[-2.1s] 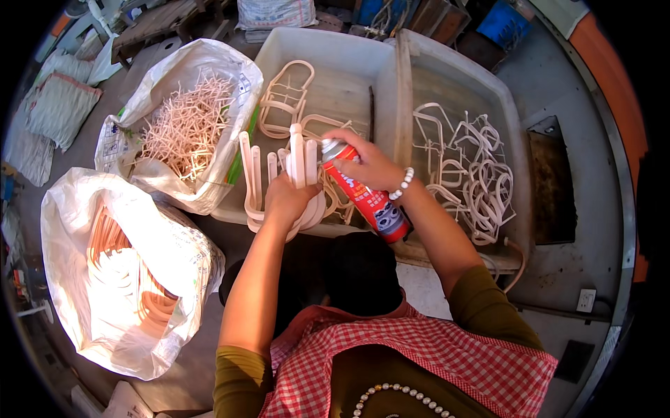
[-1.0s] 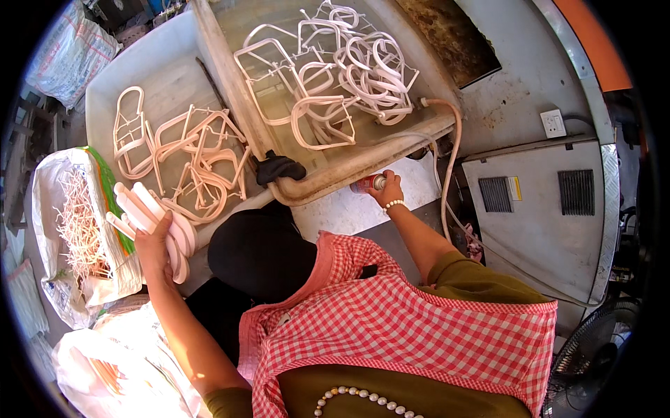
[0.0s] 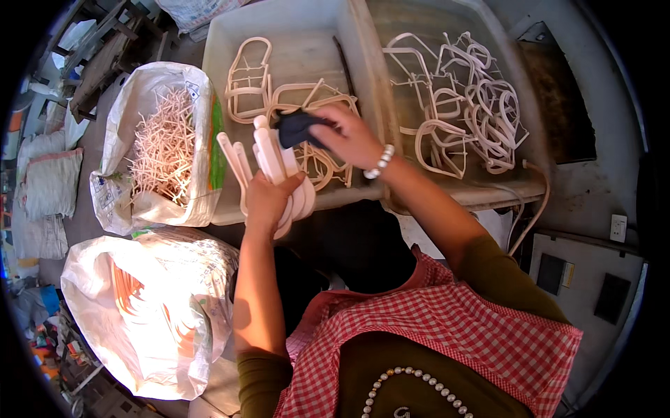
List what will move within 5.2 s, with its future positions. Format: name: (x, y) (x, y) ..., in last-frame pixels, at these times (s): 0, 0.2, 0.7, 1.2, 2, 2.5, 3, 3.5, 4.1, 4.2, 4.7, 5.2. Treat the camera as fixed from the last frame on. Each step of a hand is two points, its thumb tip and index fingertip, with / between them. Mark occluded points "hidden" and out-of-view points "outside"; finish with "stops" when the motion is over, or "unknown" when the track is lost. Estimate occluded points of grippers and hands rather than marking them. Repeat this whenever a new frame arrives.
black and yellow cloth: (298, 127) (281, 132) (258, 129) (382, 134) (397, 162) stops
bundle of pink plastic handles: (270, 172) (265, 174) (262, 178) (247, 180) (269, 179) (265, 179) (229, 207) (254, 180) (226, 233) (179, 290) (91, 379) (107, 361)
left hand: (301, 175)/(292, 169) (300, 177)/(290, 170) (291, 174)/(284, 162) (266, 174)/(260, 166) (286, 177)/(283, 164) (271, 187)/(271, 174) (228, 174)/(234, 174) (171, 198)/(240, 169) (245, 283)/(255, 234) (226, 316)/(226, 266) (123, 389)/(98, 351) (146, 386)/(125, 348)
right hand: (314, 131)/(314, 118) (287, 137)/(286, 125) (280, 153)/(274, 143) (382, 135)/(378, 129) (273, 165)/(262, 176) (280, 160)/(273, 155) (289, 132)/(280, 130) (313, 177)/(306, 179) (230, 215)/(200, 198) (223, 203)/(190, 186) (171, 262)/(167, 228) (138, 289)/(136, 270)

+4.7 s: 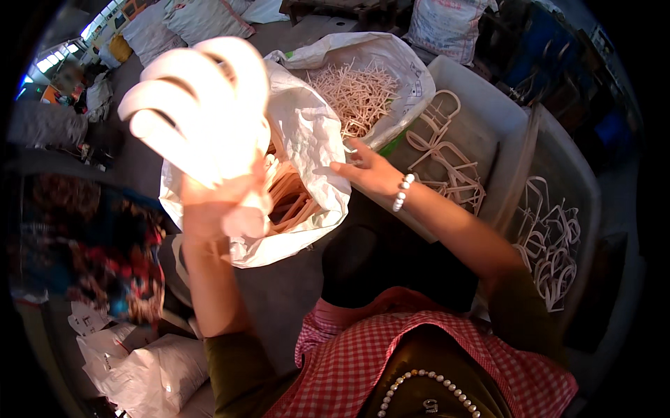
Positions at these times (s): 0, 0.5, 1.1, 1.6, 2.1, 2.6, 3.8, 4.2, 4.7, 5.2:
bundle of pink plastic handles: (204, 120) (226, 142) (241, 131) (247, 133) (246, 133) (243, 156) hidden hidden hidden hidden
white woven sack of handles: (274, 172) (280, 173) (257, 147) (269, 151) (261, 151) (248, 162) (245, 168) stops
bundle of pink plastic handles: hidden hidden hidden hidden hidden (453, 181) (539, 176) (536, 172) (540, 176) (523, 167)
left hand: (244, 171)/(237, 126) (236, 204)/(247, 160) (264, 163)/(256, 157) (267, 180)/(268, 166) (253, 172)/(244, 144) (200, 233)/(207, 225) (427, 197)/(427, 169) (454, 190)/(441, 171) (453, 191)/(443, 163) (482, 169)/(484, 166)
right hand: (337, 163)/(344, 143) (326, 145)/(325, 135) (342, 170)/(349, 145) (279, 56)/(283, 56) (339, 71)/(340, 50) (452, 196)/(451, 197) (561, 184)/(553, 198) (568, 177)/(562, 189) (577, 185)/(572, 197) (561, 174)/(556, 182)

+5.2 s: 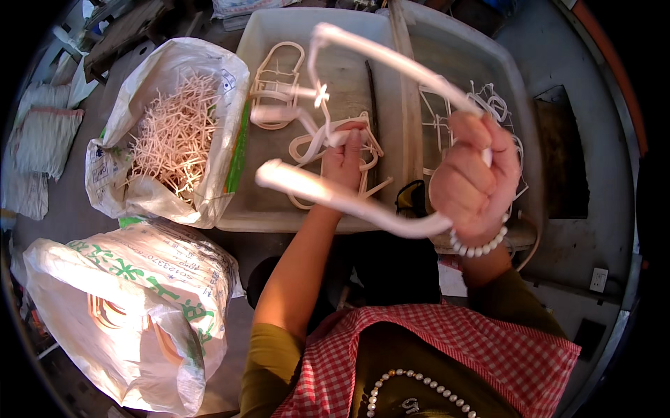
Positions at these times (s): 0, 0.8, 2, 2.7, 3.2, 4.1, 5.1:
bundle of pink plastic handles: (408, 136) (317, 160) (297, 179) (277, 179) (307, 207) (308, 182) (262, 172)
pink plastic handle with sprue: hidden hidden hidden (338, 163) (344, 139) (347, 195) hidden
left hand: (353, 133)/(355, 124) (316, 146)/(321, 142) (311, 161)/(311, 171) (275, 156)/(278, 164) (316, 194)/(317, 203) (307, 179)/(314, 167) (275, 159)/(271, 152)
right hand: (486, 117)/(484, 141) (342, 202)/(336, 182) (325, 98)/(329, 99) (314, 191)/(323, 187) (361, 106)/(352, 106) (336, 149)/(332, 137) (327, 130)/(330, 137)

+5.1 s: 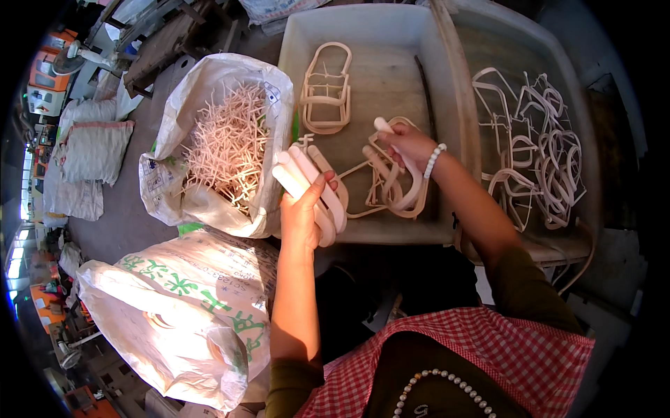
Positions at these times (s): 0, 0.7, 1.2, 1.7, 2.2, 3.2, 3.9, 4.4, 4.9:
bundle of pink plastic handles: (312, 191) (337, 195) (353, 193) (331, 192) (351, 190) (346, 193) (339, 186) (360, 189) (372, 192)
pink plastic handle with sprue: (398, 169) (379, 187) (372, 190) (398, 172) (373, 190) hidden hidden hidden hidden
left hand: (324, 178)/(321, 169) (348, 181)/(348, 173) (360, 181)/(354, 164) (343, 178)/(340, 167) (359, 181)/(357, 168) (356, 176)/(353, 161) (351, 183)/(346, 171) (357, 181)/(350, 166) (382, 181)/(376, 170)
right hand: (378, 139)/(382, 146) (371, 160)/(362, 160) (364, 168)/(348, 168) (396, 154)/(385, 155) (362, 166)/(351, 170) (267, 112)/(266, 98) (502, 171)/(498, 164) (516, 273)/(535, 274) (504, 261)/(515, 259)

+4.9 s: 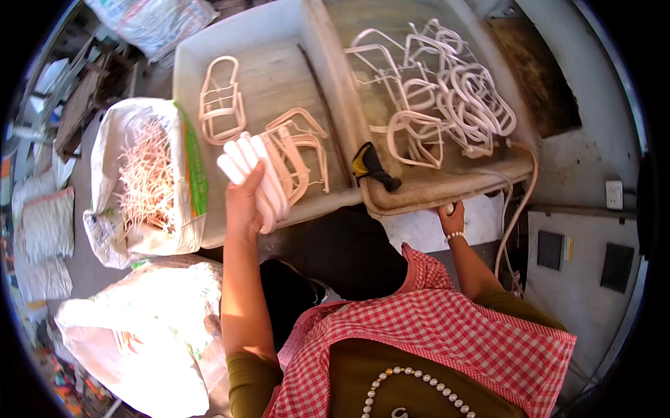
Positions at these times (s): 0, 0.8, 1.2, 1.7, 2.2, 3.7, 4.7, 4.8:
red spray can: (448, 208) (448, 210) (488, 160) (252, 155) (245, 175) (205, 218) (468, 209) (472, 218)
bundle of pink plastic handles: (256, 178) (185, 188) (177, 199) (191, 191) (198, 186) (198, 187) (200, 192) (210, 189)
left hand: (259, 165)/(257, 157) (188, 174)/(175, 164) (172, 185)/(164, 175) (187, 175)/(178, 161) (198, 172)/(192, 162) (197, 170)/(196, 159) (200, 175)/(190, 164) (200, 172)/(189, 162)
right hand: (440, 204)/(452, 198) (463, 201)/(474, 199) (512, 145)/(519, 134) (261, 58)/(208, 70) (225, 87)/(178, 85) (177, 201)/(158, 182) (475, 197)/(482, 167) (471, 208)/(481, 183)

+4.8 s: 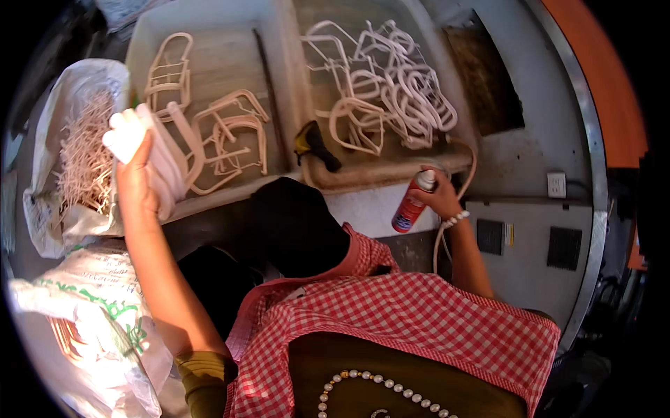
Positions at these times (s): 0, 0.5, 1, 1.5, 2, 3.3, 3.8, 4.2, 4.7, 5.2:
red spray can: (414, 201) (378, 203) hidden hidden hidden hidden hidden hidden (410, 195) (410, 195)
black and yellow cloth: (315, 145) (315, 145) (315, 145) (169, 112) (187, 84) (310, 144) stops
bundle of pink plastic handles: (152, 155) (161, 162) (174, 148) (184, 155) (172, 149) (181, 128) (160, 133) (147, 144) (155, 119) (165, 109)
left hand: (145, 133)/(135, 125) (156, 139)/(152, 136) (172, 131)/(170, 126) (187, 133)/(185, 125) (182, 138)/(179, 131) (225, 168)/(234, 143) (208, 156)/(210, 143) (204, 149)/(195, 133) (216, 141)/(202, 122) (232, 146)/(214, 117)
right hand: (412, 192)/(422, 169) (381, 205)/(399, 191) (336, 169)/(337, 147) (196, 118)/(195, 107) (180, 76)/(183, 75) (285, 96)/(273, 88) (235, 32)/(162, 62) (213, 47)/(150, 76) (141, 127)/(148, 96) (134, 80)/(127, 91)

